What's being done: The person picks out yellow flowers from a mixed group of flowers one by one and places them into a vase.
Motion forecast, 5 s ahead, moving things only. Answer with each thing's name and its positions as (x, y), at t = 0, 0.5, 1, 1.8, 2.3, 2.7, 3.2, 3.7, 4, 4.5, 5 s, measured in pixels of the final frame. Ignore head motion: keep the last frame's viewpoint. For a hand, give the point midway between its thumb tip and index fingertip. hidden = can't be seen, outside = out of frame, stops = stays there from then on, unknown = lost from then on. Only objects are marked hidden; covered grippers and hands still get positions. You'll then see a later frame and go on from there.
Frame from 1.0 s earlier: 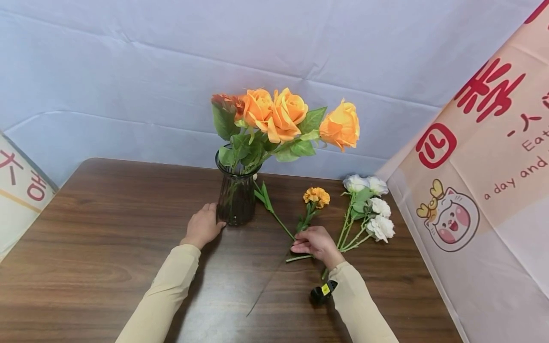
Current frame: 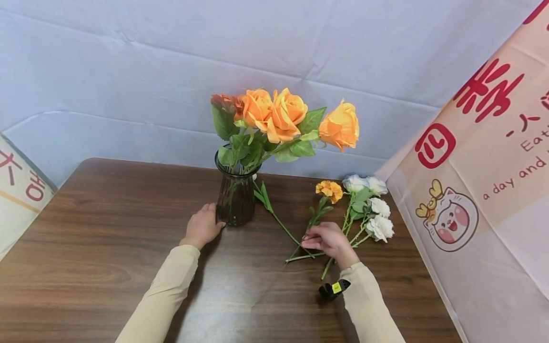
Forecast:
yellow-orange marigold with long stem: (329, 191) (336, 189) (334, 188) (346, 188) (354, 187) (358, 188) (372, 187) (382, 183) (389, 181) (397, 168) (407, 157)
right hand: (313, 231) (316, 228) (317, 227) (319, 226) (322, 221) (323, 218) (325, 213) (330, 205) (333, 199) (334, 184) (339, 171)

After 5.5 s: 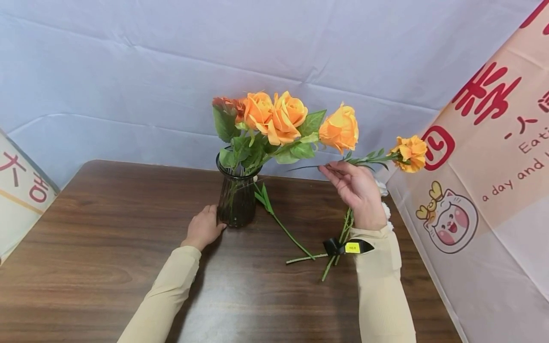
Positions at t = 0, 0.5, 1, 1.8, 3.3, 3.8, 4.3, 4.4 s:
yellow-orange marigold with long stem: (410, 153) (415, 155) (415, 154) (407, 145) (367, 139) (356, 140) (349, 139) (347, 139)
right hand: (338, 159) (341, 154) (337, 154) (328, 148) (291, 162) (279, 164) (272, 166) (271, 168)

